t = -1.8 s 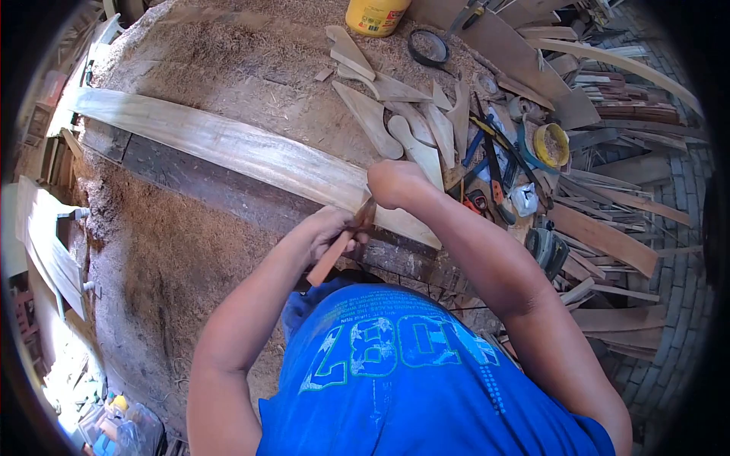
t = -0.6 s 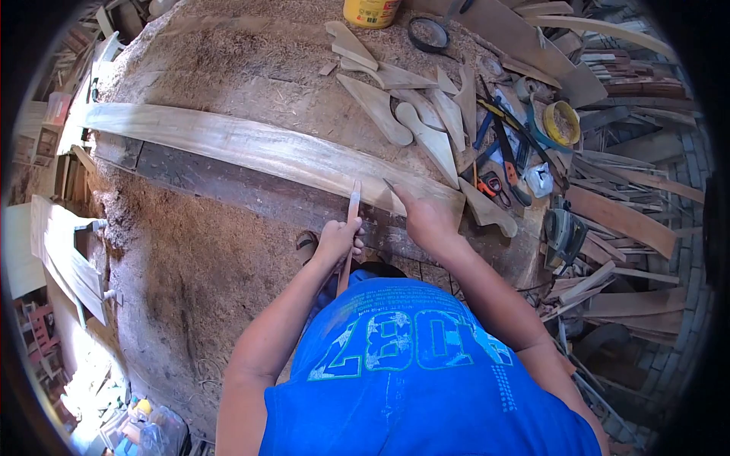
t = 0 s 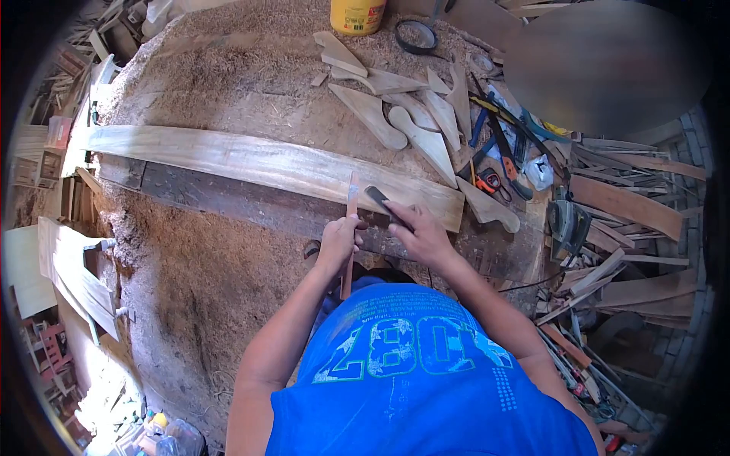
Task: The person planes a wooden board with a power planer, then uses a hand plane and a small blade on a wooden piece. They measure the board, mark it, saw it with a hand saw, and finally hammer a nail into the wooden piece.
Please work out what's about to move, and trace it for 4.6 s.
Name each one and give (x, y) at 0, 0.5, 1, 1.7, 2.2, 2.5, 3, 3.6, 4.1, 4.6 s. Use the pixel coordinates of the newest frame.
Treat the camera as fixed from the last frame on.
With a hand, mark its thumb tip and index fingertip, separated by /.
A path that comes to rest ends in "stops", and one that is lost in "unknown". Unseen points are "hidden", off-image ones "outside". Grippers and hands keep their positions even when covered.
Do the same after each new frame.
long pale wooden board: (271, 163) (271, 163) (271, 163) (271, 163) (271, 163) (271, 163) (271, 163) (271, 163) (280, 173) (258, 181)
long wooden-handled blade: (349, 234) (342, 198) (396, 167) (394, 174) (392, 176) (397, 172) (457, 193) (526, 241) (526, 233) (526, 233)
small dark sharpening stone: (382, 202) (382, 206) (533, 184) (574, 185) (569, 185) hidden hidden hidden hidden hidden
left hand: (353, 214)/(363, 230) (360, 190)/(360, 192) (401, 171)/(392, 179) (406, 176)/(406, 167) (403, 177)/(403, 169) (406, 176)/(407, 165) (451, 202)/(458, 190) (400, 218)/(406, 192) (408, 204)/(414, 182) (408, 232)/(422, 203)
right hand: (398, 228)/(390, 203) (410, 227)/(395, 209) (533, 195)/(532, 190) (582, 188)/(581, 189) (572, 186)/(573, 188) (530, 149)/(526, 147) (458, 197)/(449, 189) (535, 210)/(532, 215) (478, 216)/(488, 199) (462, 229)/(465, 217)

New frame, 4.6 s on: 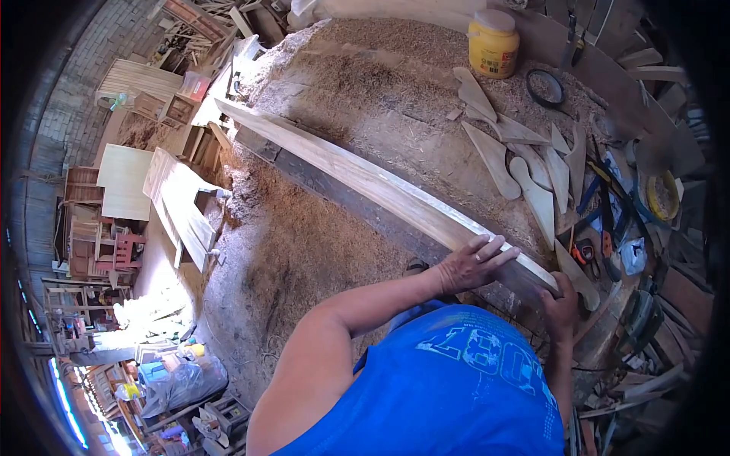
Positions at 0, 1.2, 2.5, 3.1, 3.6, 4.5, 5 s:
long pale wooden board: (382, 192) (415, 213) (427, 212) (401, 209) (385, 195) (380, 183) (380, 183)
long wooden-handled blade: (599, 313) (599, 313) (599, 293) (551, 265) (516, 253) (605, 285) (601, 260)
left hand: (494, 276)/(511, 254) (472, 253)/(469, 244) (483, 261)/(495, 233) (386, 178)/(355, 189) (365, 172)/(357, 175) (377, 138)/(363, 130) (476, 168)/(471, 180)
right hand: (539, 289)/(546, 279) (560, 299)/(564, 294) (592, 304)/(593, 294) (534, 293)/(537, 282) (514, 276)/(519, 262) (592, 295)/(596, 292) (588, 267)/(593, 262)

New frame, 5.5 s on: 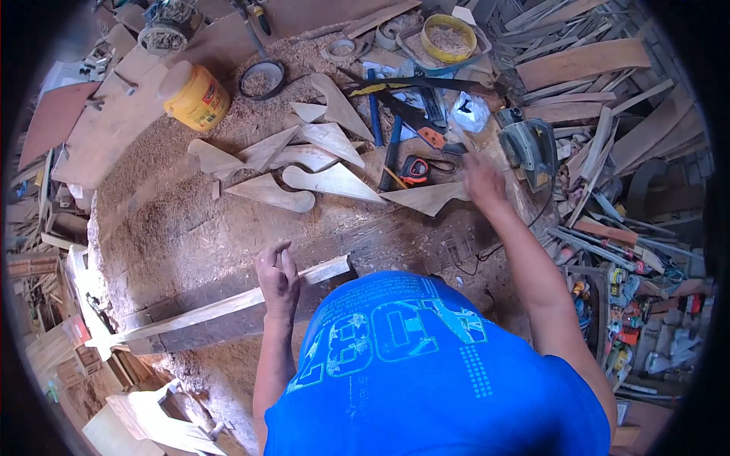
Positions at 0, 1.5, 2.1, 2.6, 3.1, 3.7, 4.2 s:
long pale wooden board: (228, 307) (228, 307) (214, 315) (226, 309) stops
curved wooden piece with pointed tip: (430, 197) (340, 257) (330, 277) (346, 256) (350, 261) (345, 264) (345, 264)
left hand: (286, 252)/(289, 248) (266, 286)/(245, 266) (296, 296)/(290, 280) (298, 295)/(294, 278) (301, 294)/(297, 275) (287, 296)/(282, 282) (287, 295)/(282, 282)
right hand: (467, 173)/(470, 163) (384, 262)/(373, 237) (354, 296)/(338, 289) (354, 273)/(364, 266) (348, 274)/(346, 265) stops

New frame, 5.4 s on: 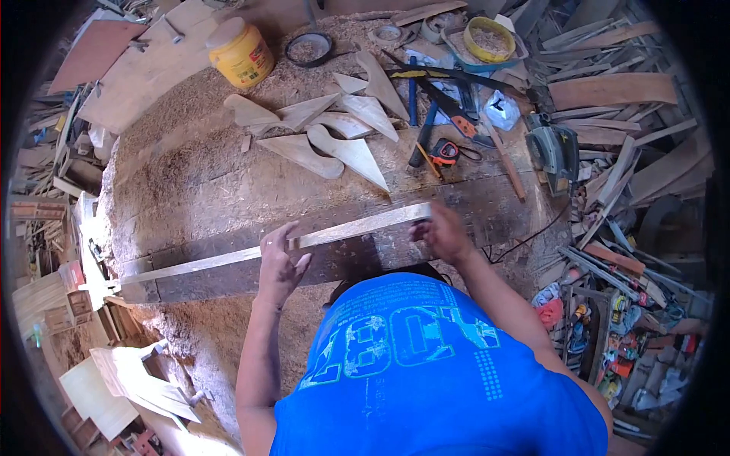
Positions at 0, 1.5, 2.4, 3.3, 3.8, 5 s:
long pale wooden board: (240, 258) (224, 229) stops
long wooden-handled blade: (504, 157) (504, 157) (485, 156) (482, 163) stops
curved wooden piece with pointed tip: (365, 225) (343, 260) (337, 258) stops
left hand: (306, 256)/(298, 230) (348, 272)/(342, 238) (334, 271)/(293, 252) (270, 256)/(250, 266) stops
right hand: (424, 210)/(413, 210) (372, 268)/(366, 252) (498, 176)/(501, 171) (499, 109)/(496, 104) (498, 105)/(500, 106) (498, 112)/(501, 111)

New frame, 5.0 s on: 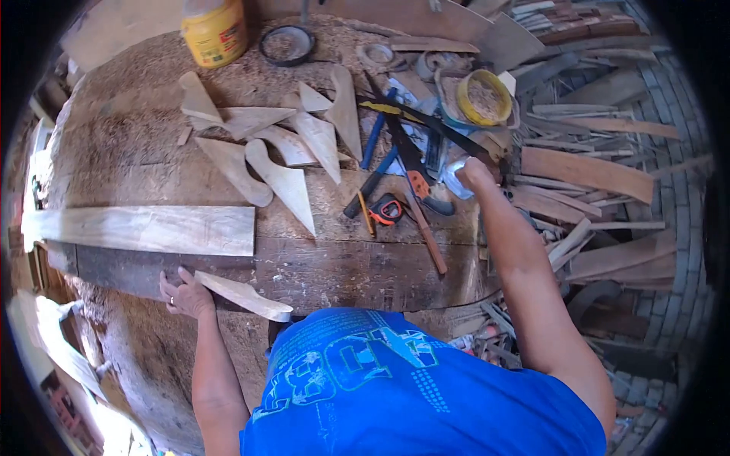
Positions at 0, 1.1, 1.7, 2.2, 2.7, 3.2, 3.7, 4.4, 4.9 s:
left hand: (180, 269)/(160, 273) (180, 268)/(161, 273) (181, 268)/(161, 273) (180, 268)/(161, 273) (180, 269)/(159, 274) (182, 270)/(164, 274) (182, 268)/(161, 274) (180, 272)/(159, 278) (240, 336)/(240, 339)
right hand: (462, 177)/(465, 176) (465, 173)/(460, 166) (464, 171)/(462, 171) (456, 188)/(465, 181) (468, 191)/(472, 186) (468, 179)/(471, 177) (480, 172)/(479, 170) (336, 230)/(339, 227) (472, 170)/(474, 168)

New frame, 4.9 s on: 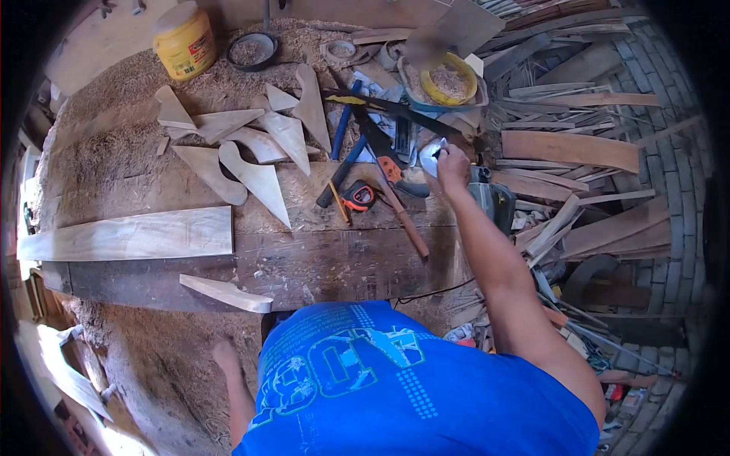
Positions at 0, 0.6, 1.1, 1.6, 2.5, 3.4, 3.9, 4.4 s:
hammer with blue and black handle: (343, 169) (343, 169) (343, 169) (343, 169) (343, 169) (387, 134) (378, 188) (339, 211)
orange pencil: (339, 202) (339, 202) (339, 202) (333, 182) hidden hidden hidden hidden
small metal nail: hidden hidden hidden (295, 215) (295, 215) (296, 215) (225, 237) (154, 262)
left hand: (231, 339)/(231, 343) (266, 332)/(268, 334) (262, 330)/(265, 337) (179, 318)/(182, 320) (288, 240)/(276, 229) (293, 222)/(285, 211) (304, 225)/(301, 225) (159, 261)/(154, 256)
right hand: (442, 149)/(444, 148) (444, 154)/(445, 154) (335, 209)/(338, 209) (333, 203)/(329, 194) (399, 151)/(403, 145) (385, 128)/(380, 121) (369, 185)/(369, 167) (327, 210)/(324, 191)

